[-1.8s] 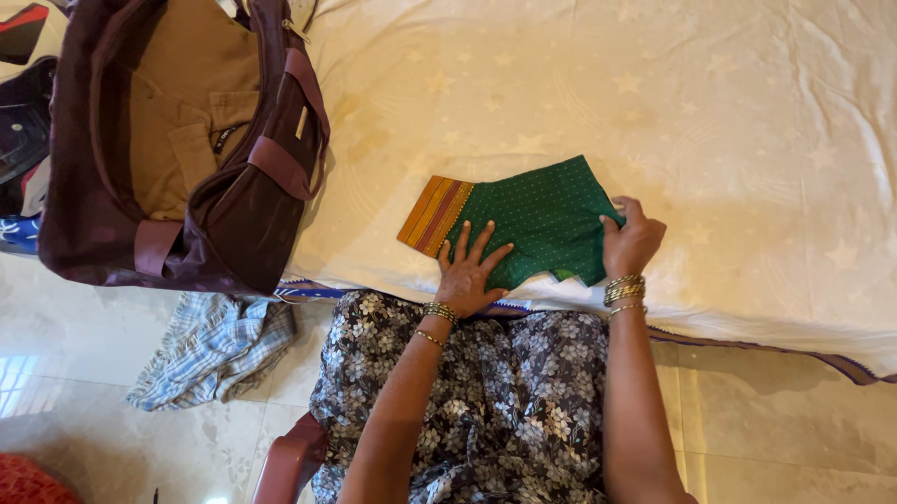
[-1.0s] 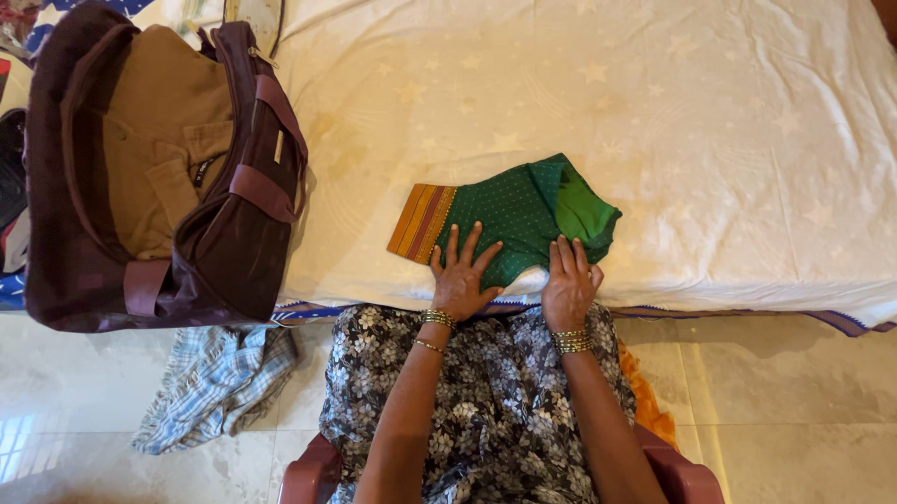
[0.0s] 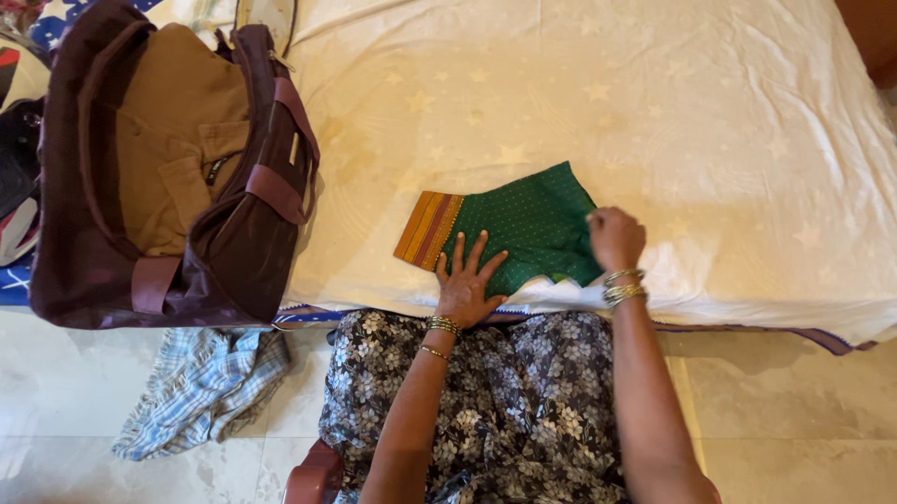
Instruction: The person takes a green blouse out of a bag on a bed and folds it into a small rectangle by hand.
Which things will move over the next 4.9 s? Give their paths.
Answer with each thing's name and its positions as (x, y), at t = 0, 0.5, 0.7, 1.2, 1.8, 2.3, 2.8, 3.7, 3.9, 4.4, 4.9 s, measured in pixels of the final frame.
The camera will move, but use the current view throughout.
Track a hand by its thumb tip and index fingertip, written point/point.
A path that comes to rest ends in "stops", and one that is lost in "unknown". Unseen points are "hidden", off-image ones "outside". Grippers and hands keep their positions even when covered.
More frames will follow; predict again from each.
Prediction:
left hand: (504, 303)/(504, 253) (505, 302)/(506, 252) (505, 302)/(506, 252) (504, 303)/(505, 253) (506, 303)/(507, 254) (505, 304)/(502, 258) (505, 304)/(507, 253) (504, 304)/(505, 254) (508, 300)/(497, 249) (476, 239)/(452, 203) (480, 248)/(454, 205)
right hand: (589, 217)/(593, 219) (594, 216)/(596, 194) (600, 214)/(600, 194) (591, 226)/(588, 210) (588, 216)/(599, 203) (486, 258)/(501, 215) (616, 212)/(648, 195) (534, 185)/(555, 158) (494, 221)/(508, 190) (519, 224)/(533, 191) (570, 226)/(606, 205)

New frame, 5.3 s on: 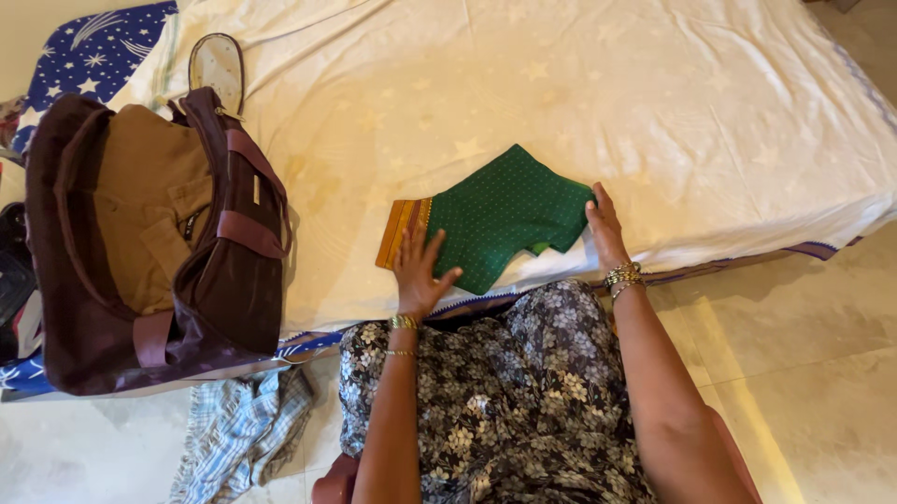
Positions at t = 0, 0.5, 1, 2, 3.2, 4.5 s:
left hand: (463, 268)/(440, 228) (518, 279)/(519, 250) (541, 281)/(538, 258) (552, 265)/(534, 243) (565, 246)/(552, 236) (541, 273)/(533, 256)
right hand: (585, 205)/(594, 185) (571, 245)/(577, 226) (570, 248)/(574, 240) (599, 219)/(604, 200) (581, 214)/(583, 197) (589, 206)/(589, 198)

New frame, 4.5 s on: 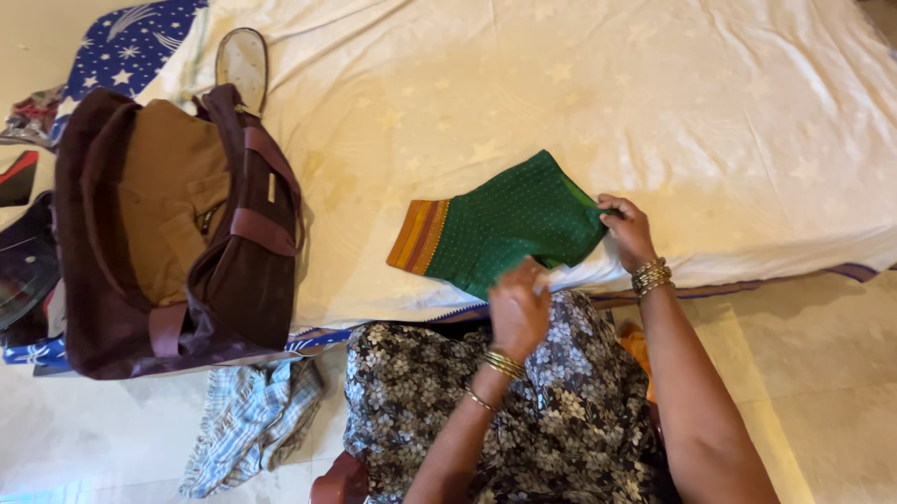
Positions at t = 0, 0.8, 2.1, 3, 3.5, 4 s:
left hand: (545, 284)/(537, 266) (459, 251)/(430, 221) (444, 276)/(427, 248) (404, 252)/(378, 256) (404, 244)/(388, 247) (401, 236)/(383, 233)
right hand: (601, 216)/(602, 207) (505, 199)/(520, 167) (439, 219)/(467, 180) (462, 268)/(470, 229) stops

